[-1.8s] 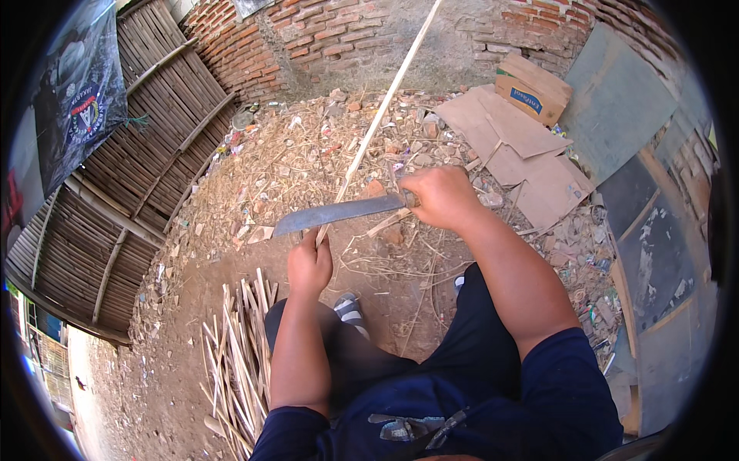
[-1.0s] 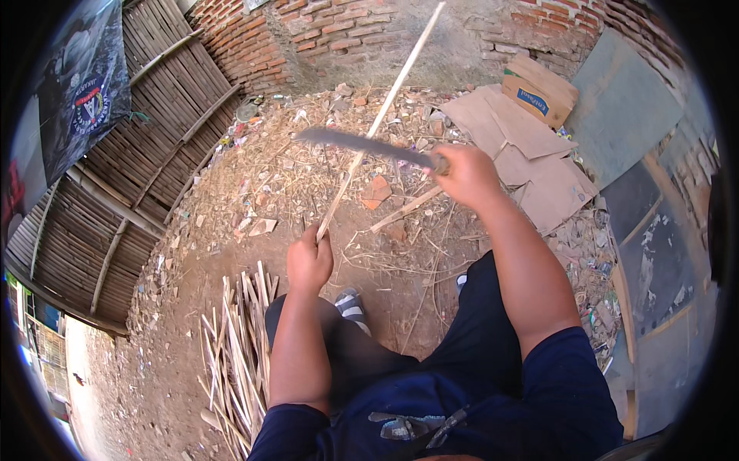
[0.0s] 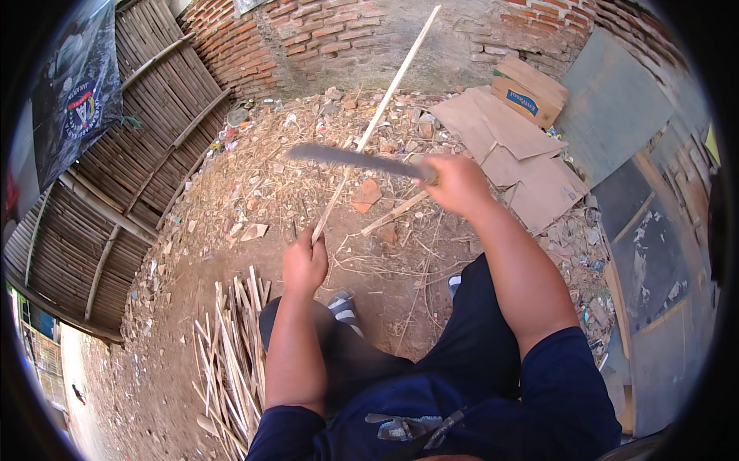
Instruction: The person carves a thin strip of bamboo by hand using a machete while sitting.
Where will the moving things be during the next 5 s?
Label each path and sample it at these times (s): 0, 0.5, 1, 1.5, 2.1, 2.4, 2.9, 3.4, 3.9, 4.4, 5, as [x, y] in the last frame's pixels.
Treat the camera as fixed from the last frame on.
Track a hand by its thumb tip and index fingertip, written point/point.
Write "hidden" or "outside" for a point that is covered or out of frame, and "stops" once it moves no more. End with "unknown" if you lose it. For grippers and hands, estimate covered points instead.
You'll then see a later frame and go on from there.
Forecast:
steel machete: [367, 161] [394, 125] [356, 169] [352, 211] [368, 171] [354, 184] [351, 214] [381, 144] [412, 119] [357, 192] [354, 213]
right hand: [420, 184]/[427, 170] [429, 163]/[436, 155] [414, 184]/[412, 172] [413, 207]/[409, 193] [423, 190]/[427, 175] [411, 191]/[409, 181] [415, 204]/[409, 191] [424, 177]/[429, 160] [435, 161]/[444, 150] [410, 198]/[413, 183] [410, 202]/[412, 193]

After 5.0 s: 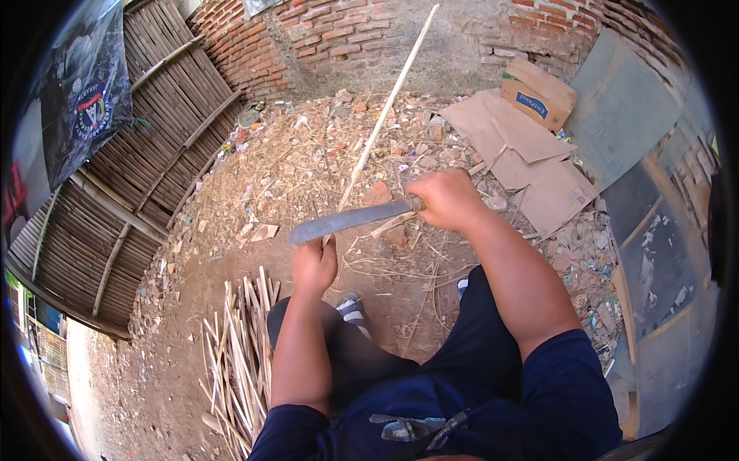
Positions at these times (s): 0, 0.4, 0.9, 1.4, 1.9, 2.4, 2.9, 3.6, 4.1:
long thin bamboo strip: [380, 122] [373, 129] [392, 147] [380, 132] [388, 133] [390, 137] [390, 149] [387, 137] [391, 143]
steel machete: [363, 214] [393, 142] [423, 119] [370, 180] [370, 199] [393, 152] [409, 133] [390, 157] [403, 139]
right hand: [418, 204]/[420, 195] [429, 180]/[440, 167] [440, 164]/[452, 155] [415, 199]/[424, 185] [418, 205]/[425, 190] [431, 186]/[439, 171] [439, 176]/[450, 159] [427, 190]/[436, 172] [435, 176]/[446, 161]

